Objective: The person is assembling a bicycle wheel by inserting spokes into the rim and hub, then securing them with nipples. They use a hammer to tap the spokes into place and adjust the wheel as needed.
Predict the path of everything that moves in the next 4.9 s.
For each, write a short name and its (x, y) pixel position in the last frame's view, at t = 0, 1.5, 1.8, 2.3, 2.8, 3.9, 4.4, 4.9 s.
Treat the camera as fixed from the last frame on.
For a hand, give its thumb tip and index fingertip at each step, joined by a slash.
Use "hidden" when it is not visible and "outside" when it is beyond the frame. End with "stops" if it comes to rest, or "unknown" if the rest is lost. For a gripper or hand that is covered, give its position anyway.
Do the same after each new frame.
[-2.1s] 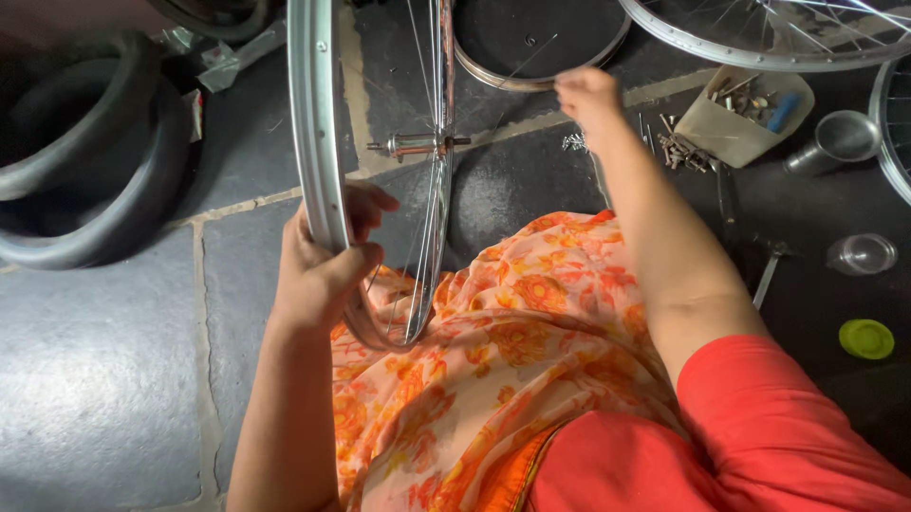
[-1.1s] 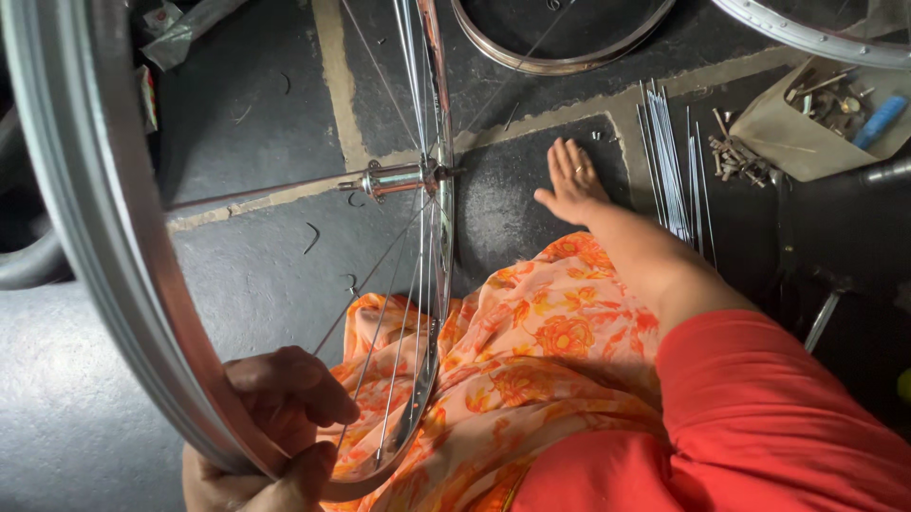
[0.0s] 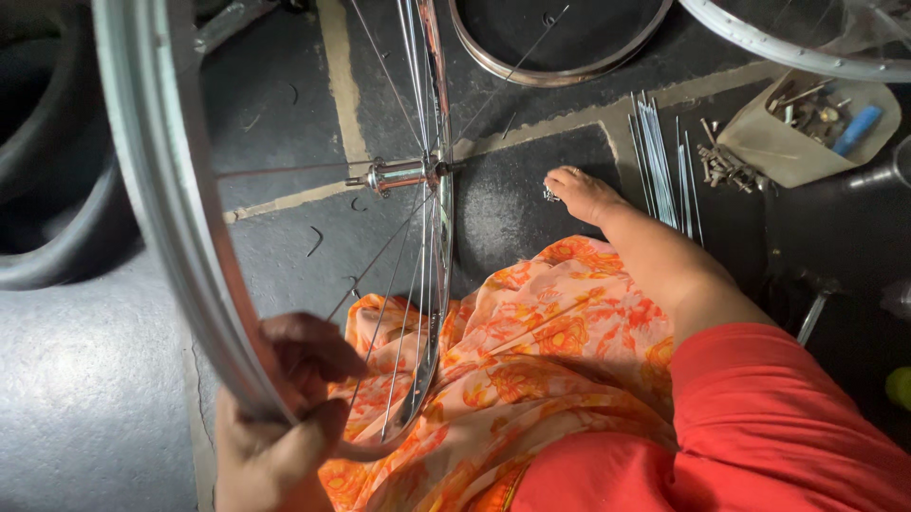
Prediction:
partly laced silver bicycle wheel: (363, 175) (428, 223) (428, 236) (441, 214) (411, 236) (426, 234) (422, 243) (396, 247)
left hand: (329, 407)/(314, 331) (509, 305)/(497, 265) (489, 294)/(520, 278) (505, 288)/(512, 296) (489, 304)/(508, 289) (485, 311)/(501, 297) (465, 327)/(482, 308) (464, 291)/(481, 299)
right hand: (553, 192)/(542, 179) (507, 411)/(505, 405) (509, 423)/(506, 415) (522, 426)/(516, 418) (519, 428)/(516, 424) (514, 424)/(510, 425) (513, 428)/(516, 435) (504, 432)/(500, 439)

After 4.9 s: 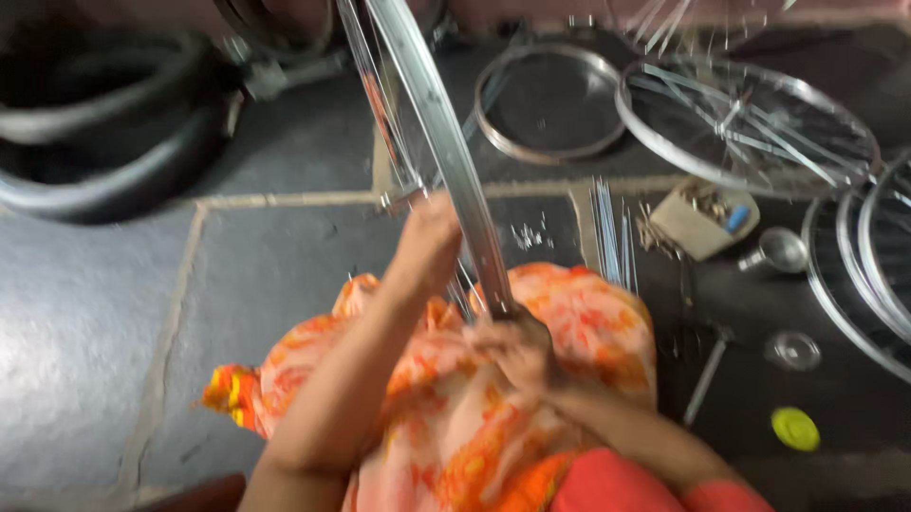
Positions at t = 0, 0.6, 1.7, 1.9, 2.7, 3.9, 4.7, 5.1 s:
left hand: (471, 211)/(478, 228) (465, 201)/(473, 208) (475, 190)/(486, 192) (473, 188)/(485, 191) (470, 190)/(489, 180) (469, 200)/(485, 187) (469, 201)/(477, 203) (473, 204)/(477, 200)
right hand: (474, 341)/(472, 335) (486, 333)/(483, 323) (488, 199)/(482, 188) (485, 198)/(481, 187) (525, 231)/(500, 184) (497, 314)/(509, 264) (492, 315)/(504, 267) (488, 316)/(500, 269)

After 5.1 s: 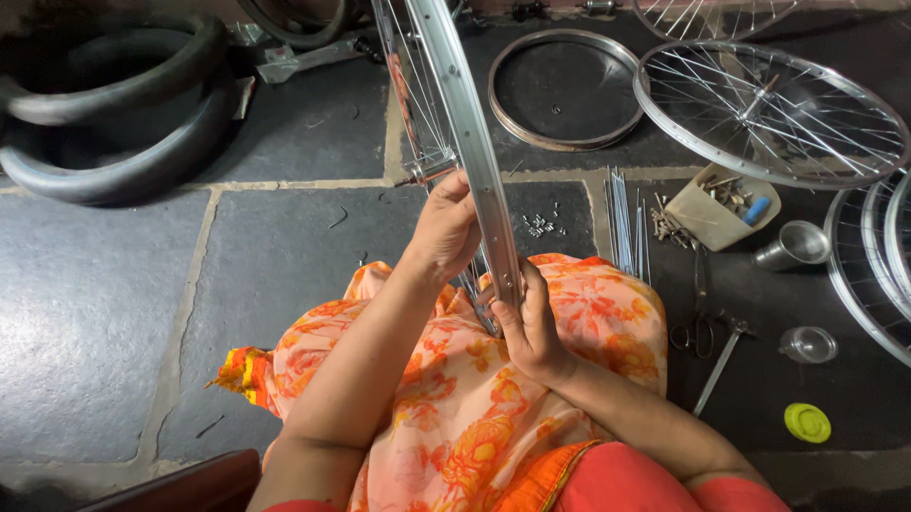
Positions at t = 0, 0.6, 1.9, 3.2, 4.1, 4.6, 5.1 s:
partly laced silver bicycle wheel: (455, 154) (458, 152) (452, 151) (420, 139) (423, 139) (439, 137) (447, 140)
left hand: (486, 189)/(490, 186) (485, 182)/(496, 174) (458, 194)/(461, 148) (314, 165)/(343, 104) (329, 182)/(361, 121) (343, 178)/(373, 113) (370, 198)/(388, 143)
right hand: (499, 303)/(512, 256) (501, 302)/(512, 254) (477, 297)/(496, 246) (449, 207)/(436, 203) (516, 127)/(527, 104) (452, 231)/(431, 207) (452, 133)/(440, 98)

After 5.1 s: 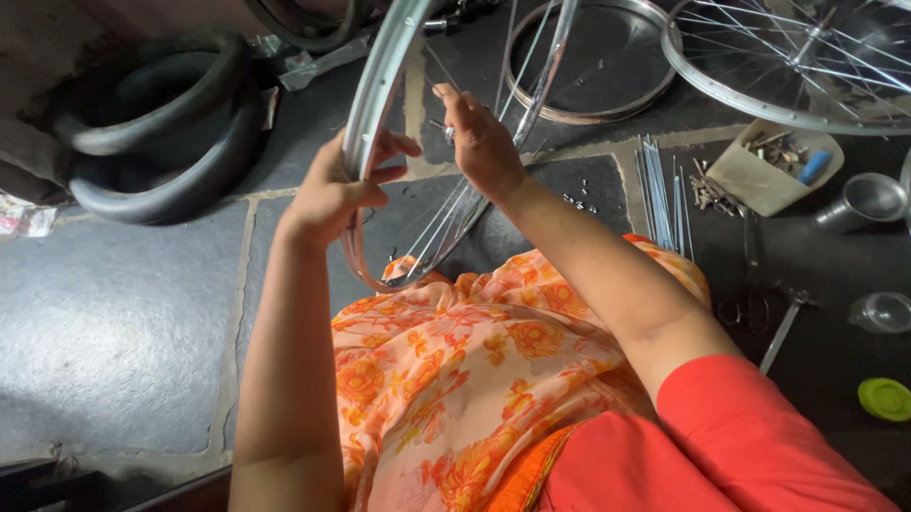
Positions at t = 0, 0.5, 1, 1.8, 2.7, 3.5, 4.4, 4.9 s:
partly laced silver bicycle wheel: (453, 131) (455, 129) (430, 135) (438, 130) (446, 103) (451, 127) (460, 133) (454, 144)
left hand: (380, 198)/(391, 142) (400, 221)/(410, 163) (406, 252)/(398, 201) (440, 170)/(441, 122) (408, 211)/(421, 127) (474, 167)/(468, 113) (503, 190)/(514, 191) (500, 189)/(509, 207)
right hand: (461, 122)/(444, 88) (461, 110)/(481, 115) (444, 121)/(433, 112) (456, 139)/(446, 132) (588, 220)/(589, 209) (566, 232)/(562, 220) (507, 323)/(503, 319) (503, 338)/(498, 333)

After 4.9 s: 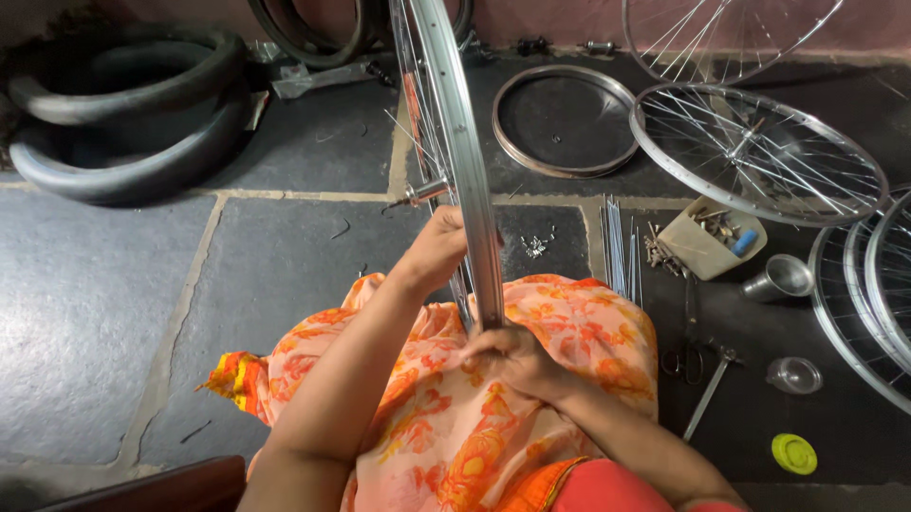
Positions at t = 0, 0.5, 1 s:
partly laced silver bicycle wheel: (450, 174) (429, 178) (398, 193)
left hand: (486, 220)/(492, 238) (431, 204)/(447, 192) (363, 255)/(374, 208)
right hand: (470, 361)/(467, 355) (444, 345)/(443, 340) (494, 314)/(489, 312)

